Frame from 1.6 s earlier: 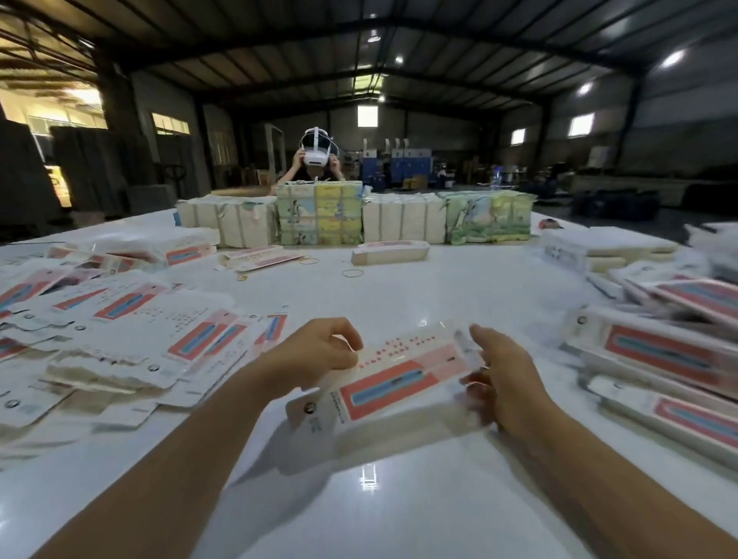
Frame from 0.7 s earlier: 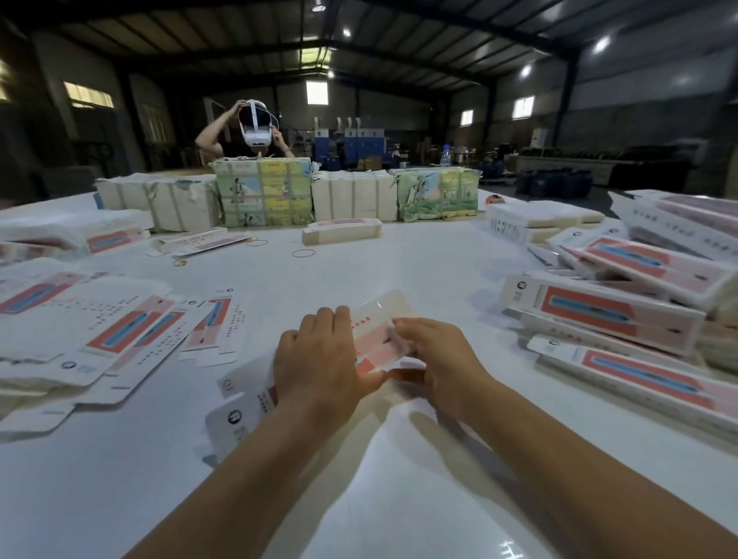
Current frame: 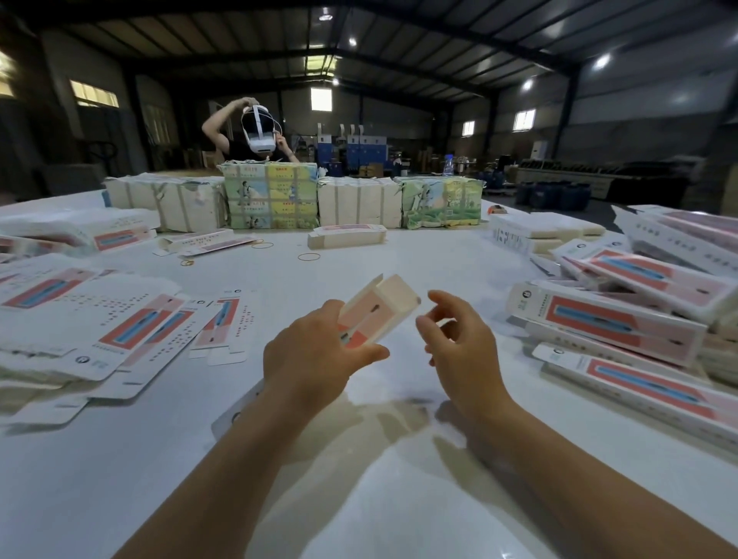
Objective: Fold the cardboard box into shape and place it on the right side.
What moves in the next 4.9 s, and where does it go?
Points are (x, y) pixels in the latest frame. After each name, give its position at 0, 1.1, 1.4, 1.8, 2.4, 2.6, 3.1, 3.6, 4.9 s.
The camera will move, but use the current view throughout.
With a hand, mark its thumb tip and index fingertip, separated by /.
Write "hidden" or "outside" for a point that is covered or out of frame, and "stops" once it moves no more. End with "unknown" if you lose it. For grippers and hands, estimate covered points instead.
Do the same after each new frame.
white and pink cardboard box: (325, 352) (322, 374) (326, 371) (332, 370) (328, 362) (329, 362) (331, 367) (324, 371) (712, 232)
left hand: (386, 341)/(350, 307) (393, 369)/(361, 333) (393, 363)/(362, 327) (406, 369)/(372, 338) (402, 359)/(369, 303) (396, 373)/(364, 315) (397, 378)/(359, 326) (388, 382)/(359, 336) (345, 401)/(344, 381)
right hand: (419, 314)/(422, 291) (403, 342)/(381, 329) (399, 331)/(433, 280) (402, 337)/(398, 332) (410, 319)/(397, 304) (411, 322)/(398, 308) (417, 320)/(393, 322) (405, 334)/(394, 339) outside

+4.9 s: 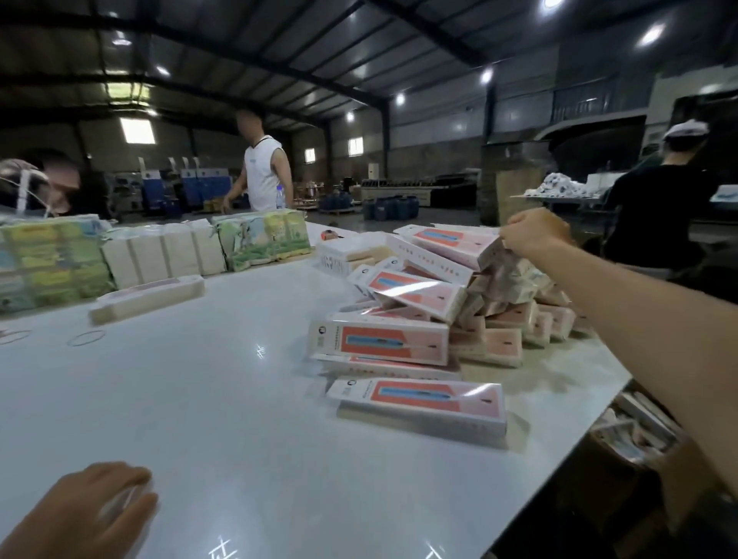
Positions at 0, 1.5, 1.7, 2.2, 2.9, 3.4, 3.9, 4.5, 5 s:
white and pink cardboard box: hidden outside outside (33, 538) outside outside outside outside outside
left hand: (149, 519)/(150, 489) outside outside (118, 470)/(111, 443) (155, 491)/(81, 421) (153, 491)/(105, 435) (131, 487)/(82, 457) (154, 517)/(113, 477) (155, 503)/(104, 475)
right hand: (509, 231)/(504, 232) (178, 463)/(173, 459) (175, 460)/(167, 456) (203, 405)/(205, 429) (158, 440)/(141, 432) (119, 473)/(100, 484) (160, 434)/(158, 411) (152, 453)/(171, 391) (150, 442)/(140, 437)

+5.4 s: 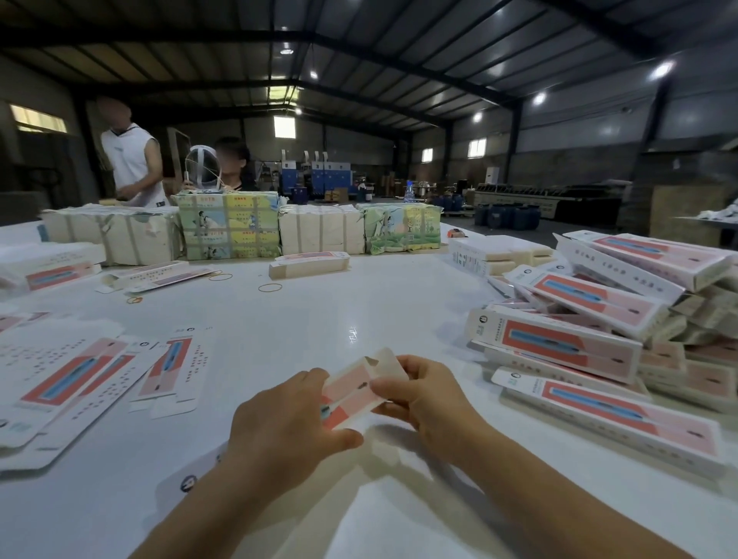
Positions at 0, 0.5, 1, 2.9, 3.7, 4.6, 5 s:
white and pink cardboard box: (294, 424) (275, 420) (285, 409) (455, 237) (654, 240) stops
white and pink cardboard box: (60, 377) (60, 377) (60, 377) hidden hidden (7, 380) (2, 384)
left hand: (368, 425)/(336, 376) (358, 404)/(326, 360) (360, 409)/(331, 345) unknown
right hand: (370, 383)/(368, 368) (373, 355)/(350, 361) (370, 352)/(362, 344) (488, 255)/(488, 226) (516, 223)/(505, 207) (383, 407)/(373, 396) (388, 413)/(378, 402)

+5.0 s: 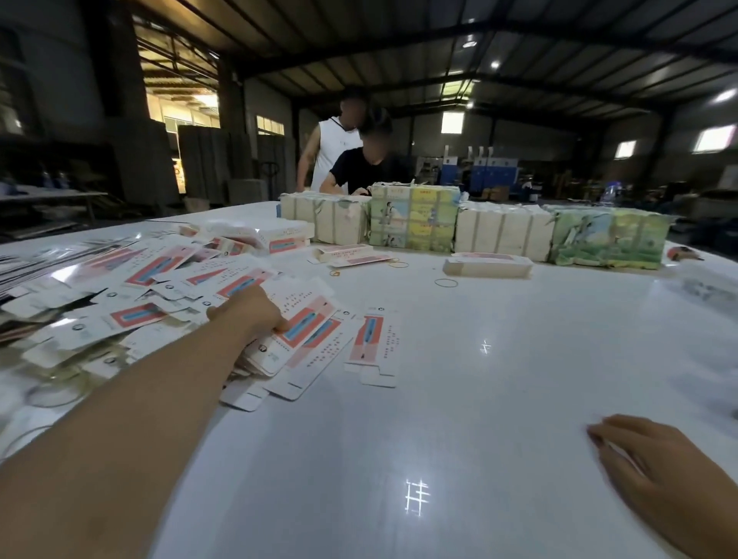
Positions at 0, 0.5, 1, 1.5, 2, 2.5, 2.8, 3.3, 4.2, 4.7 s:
white and pink cardboard box: (288, 326) (272, 313) (575, 452) (544, 435) (515, 428) (538, 433) (539, 412) (540, 417) (539, 420) (518, 427)
left hand: (288, 328)/(257, 310) (272, 293)/(265, 290) (526, 422)/(549, 417) (625, 465)/(562, 358) (604, 443)/(547, 348) (622, 461)/(571, 381) (599, 456)/(553, 385) (602, 452)/(555, 381) (604, 455)/(556, 383) (604, 464)/(555, 393)
right hand: (606, 467)/(591, 448) (595, 444)/(578, 426) (704, 391)/(676, 418) (656, 402)/(671, 354) (609, 424)/(591, 399) (614, 444)/(602, 436) (624, 422)/(653, 364) (642, 418)/(619, 397) (638, 405)/(725, 346) (622, 419)/(611, 372)

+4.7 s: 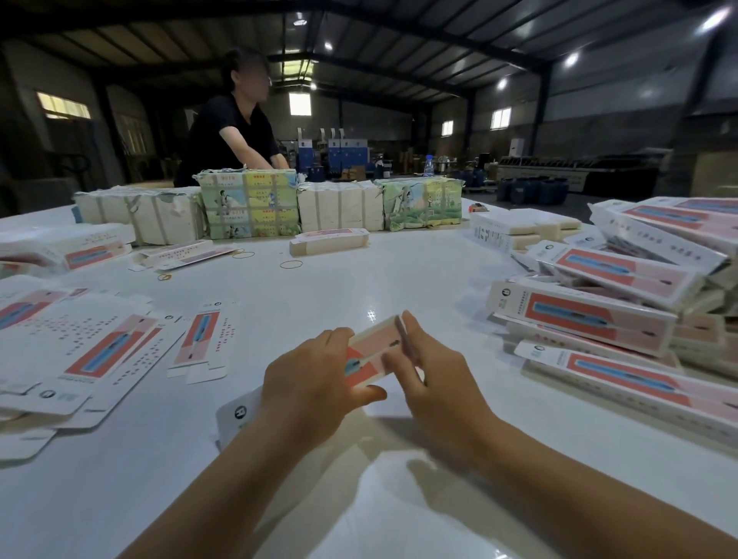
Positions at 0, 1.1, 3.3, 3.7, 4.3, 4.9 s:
white and pink cardboard box: (321, 375) (327, 371) (683, 193) stops
white and pink cardboard box: (95, 352) (95, 352) (95, 352) (95, 352) (68, 353) (26, 345)
left hand: (387, 380)/(354, 337) (374, 411)/(341, 343) (348, 402)/(336, 380) (352, 371)/(351, 359) (120, 358)/(34, 339) (54, 340)/(21, 331)
right hand: (390, 342)/(384, 309) (420, 332)/(391, 325) (665, 145)/(663, 117) (393, 368)/(395, 378) (394, 385)/(384, 375) (390, 380)/(379, 369)

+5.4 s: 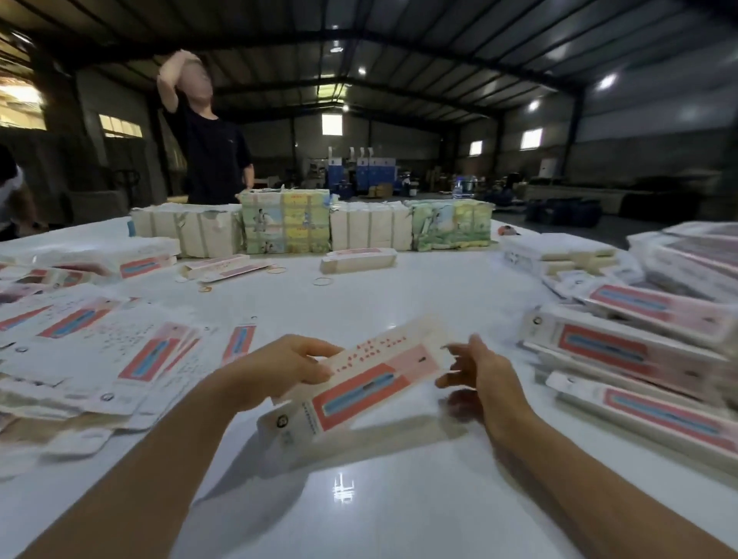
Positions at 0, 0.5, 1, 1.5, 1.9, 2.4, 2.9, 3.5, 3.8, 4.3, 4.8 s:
white and pink cardboard box: (357, 384) (379, 390) (355, 393) (356, 399) (350, 377) (344, 401) (349, 405) (362, 405) (344, 409) (345, 400) (350, 399)
left hand: (331, 375)/(348, 355) (417, 416)/(388, 344) (404, 396)/(369, 332) (403, 403)/(378, 356) (386, 389)/(362, 350) (392, 413)/(376, 362) (400, 414)/(381, 365) (409, 409)/(388, 362) (409, 401)/(382, 358) (406, 393)/(382, 334) (392, 422)/(372, 359)
right hand: (460, 337)/(438, 357) (443, 352)/(438, 335) (418, 362)/(411, 357) (413, 394)/(404, 383) (443, 366)/(433, 343) (424, 381)/(416, 344) (427, 394)/(405, 361) (421, 377)/(418, 358) (421, 370)/(408, 352) (426, 366)/(412, 349) (434, 373)/(416, 350)

